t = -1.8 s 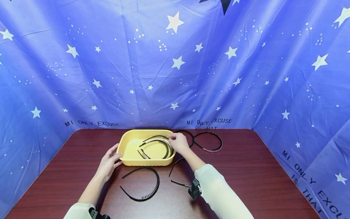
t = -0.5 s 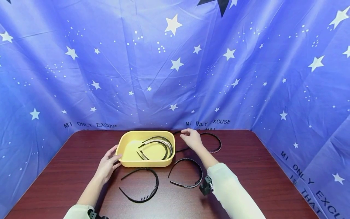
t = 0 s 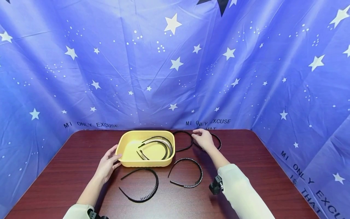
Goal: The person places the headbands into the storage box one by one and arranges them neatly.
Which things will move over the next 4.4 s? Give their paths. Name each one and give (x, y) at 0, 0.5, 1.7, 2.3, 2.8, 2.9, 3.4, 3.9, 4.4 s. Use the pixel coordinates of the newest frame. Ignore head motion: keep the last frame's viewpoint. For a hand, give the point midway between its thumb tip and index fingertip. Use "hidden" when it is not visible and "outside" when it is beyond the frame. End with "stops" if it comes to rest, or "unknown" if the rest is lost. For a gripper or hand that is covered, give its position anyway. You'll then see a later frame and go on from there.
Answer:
black headband with pink rhinestones: (218, 148) (218, 148) (218, 148) (209, 150) (208, 150) (208, 150) (206, 149) (205, 146) (204, 142)
right hand: (195, 134) (208, 136) (218, 147) (215, 151) (214, 153) (214, 154) (212, 153) (210, 150) (211, 147)

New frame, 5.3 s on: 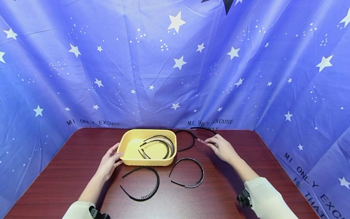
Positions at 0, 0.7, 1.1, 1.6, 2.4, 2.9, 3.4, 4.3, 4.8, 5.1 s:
black headband with pink rhinestones: (203, 142) (199, 142) (197, 142) (194, 142) (190, 142) (185, 143) (183, 143) (179, 145) (174, 146) (170, 146)
right hand: (209, 145) (205, 144) (203, 144) (200, 144) (196, 145) (192, 145) (190, 146) (184, 147) (181, 148) (178, 148)

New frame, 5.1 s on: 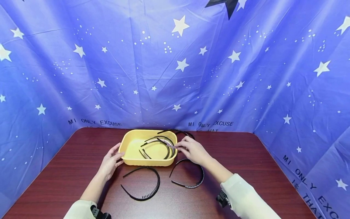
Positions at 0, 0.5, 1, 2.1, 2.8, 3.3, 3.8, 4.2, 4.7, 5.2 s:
black headband with pink rhinestones: (172, 147) (167, 149) (162, 153) (155, 157) (155, 157) (155, 157) (154, 158) (163, 157) stops
right hand: (179, 149) (174, 151) (169, 154) (164, 157) (162, 158) (162, 157) (162, 158) (162, 157) (165, 153) (171, 151)

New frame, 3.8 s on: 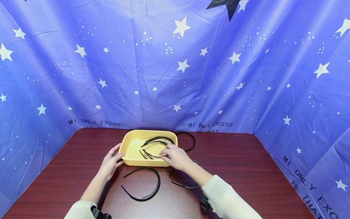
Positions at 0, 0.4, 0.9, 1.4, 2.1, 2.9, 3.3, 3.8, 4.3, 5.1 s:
black headband with pink rhinestones: (157, 157) (167, 155) stops
right hand: (162, 158) (162, 157) (165, 153) (172, 151) (181, 153) (189, 156) (193, 159) (195, 162) stops

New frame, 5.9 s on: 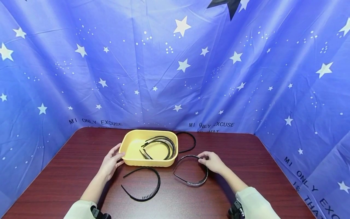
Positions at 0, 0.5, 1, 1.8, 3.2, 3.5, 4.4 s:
black toothed headband with silver rhinestones: (197, 184) (199, 181) (201, 177) (203, 170) (197, 162) (195, 161) (188, 160)
right hand: (201, 160) (204, 157) (206, 154) (210, 148) (204, 141) (203, 140) (196, 139)

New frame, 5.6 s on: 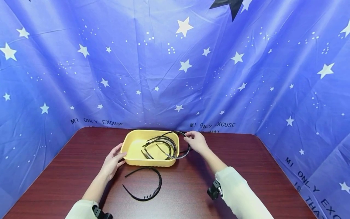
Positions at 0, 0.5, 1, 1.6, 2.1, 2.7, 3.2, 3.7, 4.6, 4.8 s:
black toothed headband with silver rhinestones: (178, 158) (173, 159) (170, 158) (167, 158) stops
right hand: (187, 137) (182, 138) (179, 138) (176, 138) stops

